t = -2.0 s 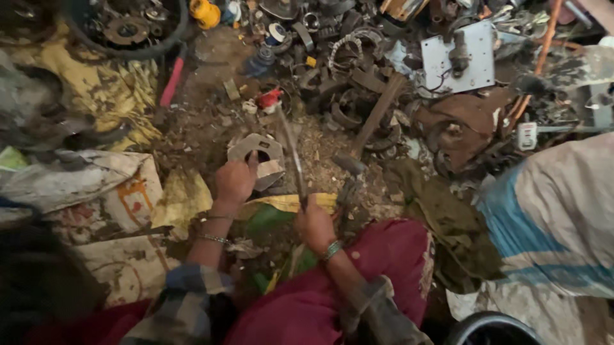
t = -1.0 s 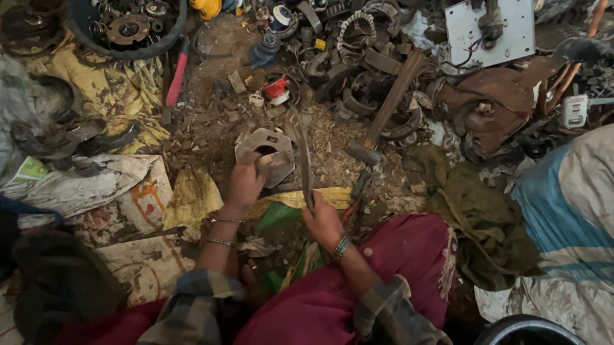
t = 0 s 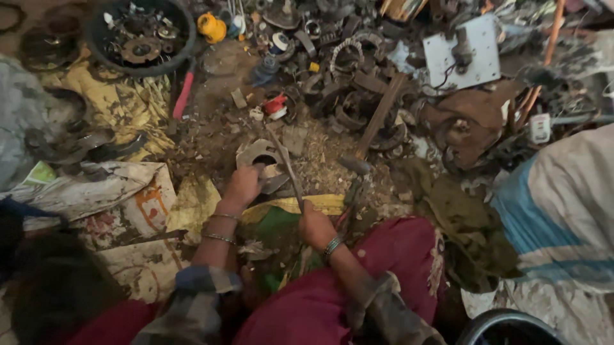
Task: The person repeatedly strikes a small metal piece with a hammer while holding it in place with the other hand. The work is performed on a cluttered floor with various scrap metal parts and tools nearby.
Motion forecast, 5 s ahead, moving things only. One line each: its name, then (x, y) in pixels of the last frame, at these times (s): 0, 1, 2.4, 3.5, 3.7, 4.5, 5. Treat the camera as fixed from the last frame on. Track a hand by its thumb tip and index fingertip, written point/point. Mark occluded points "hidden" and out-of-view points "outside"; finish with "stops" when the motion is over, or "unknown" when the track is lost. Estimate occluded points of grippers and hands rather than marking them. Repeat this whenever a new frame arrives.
long curved machete blade: (286, 165) (307, 174) (433, 149) (405, 140) (294, 164) (397, 122) (367, 127)
right hand: (304, 217)/(307, 207) (309, 207)/(315, 206) (324, 195)/(330, 186) (322, 191)/(333, 183) (302, 209)/(310, 200) (322, 189)/(332, 180) (324, 184)/(332, 180)

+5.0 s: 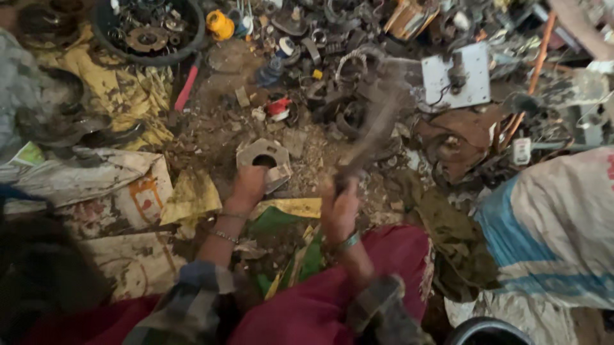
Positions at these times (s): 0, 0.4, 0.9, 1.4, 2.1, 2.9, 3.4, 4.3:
long curved machete blade: (374, 134) (304, 154) (306, 164) (308, 173) (291, 169) (299, 196) (296, 195) (296, 191)
small curved metal brake shoe: (274, 174) (272, 176) (270, 167) (269, 176) (269, 169) (265, 172) (265, 172) (250, 175)
left hand: (263, 174)/(264, 174) (260, 174)/(259, 177) (255, 167)/(255, 169) (253, 176)/(251, 178) (256, 171)/(256, 174) (249, 177)/(248, 178) (254, 172)/(252, 176) (231, 208)/(218, 206)
right hand: (330, 186)/(336, 182) (311, 203)/(320, 196) (314, 206)/(319, 191) (305, 210)/(313, 205) (304, 218)/(311, 216) (304, 220)/(307, 216) (300, 237)/(303, 230) (299, 255)/(307, 251)

